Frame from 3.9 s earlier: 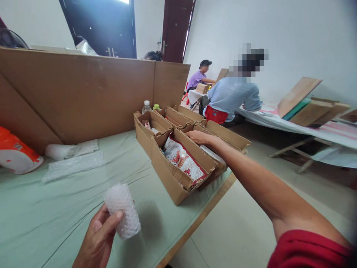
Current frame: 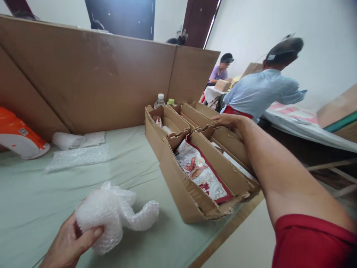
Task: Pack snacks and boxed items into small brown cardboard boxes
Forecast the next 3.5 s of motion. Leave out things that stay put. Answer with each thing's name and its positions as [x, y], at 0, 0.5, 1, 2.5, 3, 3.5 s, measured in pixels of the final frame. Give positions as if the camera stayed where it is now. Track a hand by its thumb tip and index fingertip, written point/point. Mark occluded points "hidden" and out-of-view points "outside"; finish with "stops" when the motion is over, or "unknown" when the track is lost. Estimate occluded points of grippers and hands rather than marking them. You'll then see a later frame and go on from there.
rolled bubble wrap strip: [112, 214] [100, 208] [56, 148] [59, 150] stops
short bubble wrap sheet: hidden hidden [181, 89] hidden hidden [181, 107]
left hand: [105, 220]/[102, 199] [86, 209]/[88, 188] [51, 154]/[30, 144] [62, 165]/[49, 155] [61, 165]/[50, 156] [56, 166]/[42, 157]
right hand: [211, 124]/[209, 127] [212, 119]/[209, 123] [179, 85]/[180, 70] unknown

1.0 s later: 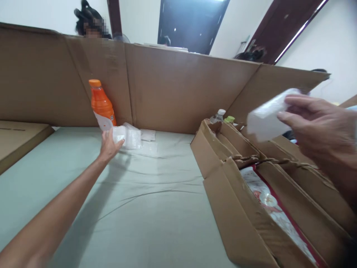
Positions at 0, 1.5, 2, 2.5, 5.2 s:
short bubble wrap sheet: [272, 116] hidden hidden [255, 132] hidden
left hand: [123, 140]/[113, 129] [126, 151]/[119, 140] [125, 151]/[118, 141] [121, 150]/[114, 140] [117, 150]/[115, 142]

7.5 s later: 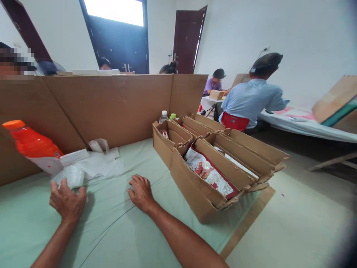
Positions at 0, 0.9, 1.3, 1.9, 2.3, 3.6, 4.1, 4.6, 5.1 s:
rolled bubble wrap strip: [81, 171] [64, 176] stops
short bubble wrap sheet: [74, 157] [74, 157] [74, 157] [74, 157] [74, 157] [74, 157] [74, 157] [77, 154] [115, 162]
small cardboard box with white and blue snack bags: [204, 181] [204, 181] [204, 181] [204, 181] [204, 181] [138, 264] [61, 226] [66, 218] [51, 226]
left hand: [82, 185]/[67, 176] outside/[141, 265] outside outside outside outside outside/[29, 263] outside/[36, 262] outside/[31, 267]
right hand: [129, 190]/[126, 185] [135, 224]/[134, 205] [171, 255]/[167, 232] outside/[175, 265] outside/[188, 267] [171, 260]/[159, 242] [107, 204]/[102, 206] [88, 155]/[85, 148] [124, 175]/[122, 169]

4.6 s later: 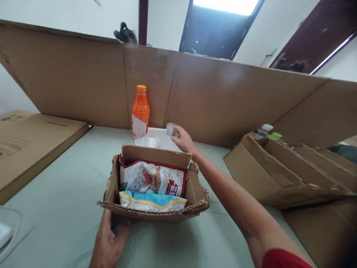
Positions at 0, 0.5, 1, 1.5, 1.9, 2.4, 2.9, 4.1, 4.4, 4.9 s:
short bubble wrap sheet: [160, 132] [202, 160] [211, 219] [211, 220] [211, 220] [197, 208] [204, 217] [203, 244] [201, 239] [201, 267]
small cardboard box with white and blue snack bags: [155, 188] [150, 188] [163, 171] stops
left hand: [127, 215]/[120, 200] [125, 216]/[119, 202] [117, 220]/[111, 206] [122, 217]/[114, 198] [126, 220]/[118, 196] [126, 222]/[117, 196] [126, 222]/[118, 197] [140, 230]/[140, 206] outside/[176, 263] outside/[182, 241]
right hand: [171, 139]/[169, 131] [210, 181]/[207, 173] [204, 236]/[198, 216] [184, 240]/[187, 203] [195, 225]/[191, 205] [201, 209]/[202, 195] [203, 226]/[200, 217] outside/[195, 244] outside outside

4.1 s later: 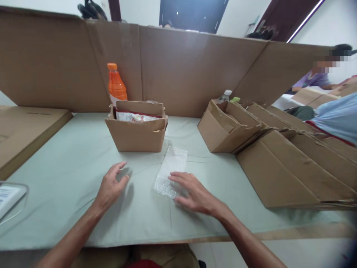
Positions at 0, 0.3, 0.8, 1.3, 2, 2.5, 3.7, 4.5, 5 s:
short bubble wrap sheet: [171, 172] [170, 170] [169, 184] [162, 193] [157, 198] [164, 195] [129, 171] [143, 151] [126, 159]
small cardboard box with white and blue snack bags: [138, 128] [138, 128] [138, 128] [138, 128] [138, 128] [138, 128] [138, 128] [149, 151] [123, 156]
left hand: [128, 173]/[126, 161] [140, 201]/[152, 184] [156, 194]/[161, 178] [153, 206]/[159, 195] [145, 205]/[142, 186] [144, 178]/[146, 161] [102, 203]/[112, 193] [128, 174]/[121, 160] [114, 191]/[86, 165]
right hand: [175, 191]/[167, 176] [174, 193]/[167, 191] [182, 204]/[177, 196] [176, 201]/[169, 197] [168, 202]/[163, 200] [167, 196]/[165, 197] [132, 162]/[132, 167] [170, 163]/[169, 160] [148, 165]/[151, 154]

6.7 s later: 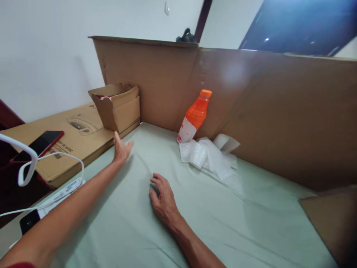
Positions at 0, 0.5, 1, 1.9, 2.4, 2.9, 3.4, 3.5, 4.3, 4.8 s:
small cardboard box with red snack bags: outside outside outside outside [181, 197] [183, 196] [181, 199] [182, 201] stops
long bubble wrap sheet: [231, 181] [231, 181] [231, 181] [231, 181] [231, 181] [228, 182] outside outside outside outside
left hand: [135, 146]/[121, 136] [157, 186]/[152, 171] [188, 254]/[192, 229] outside/[196, 227] [157, 204]/[149, 184] [159, 203]/[152, 190] [159, 203]/[149, 189] [158, 208]/[144, 188] outside/[207, 262] outside
right hand: [151, 191]/[148, 180] [208, 204]/[204, 194] outside unknown

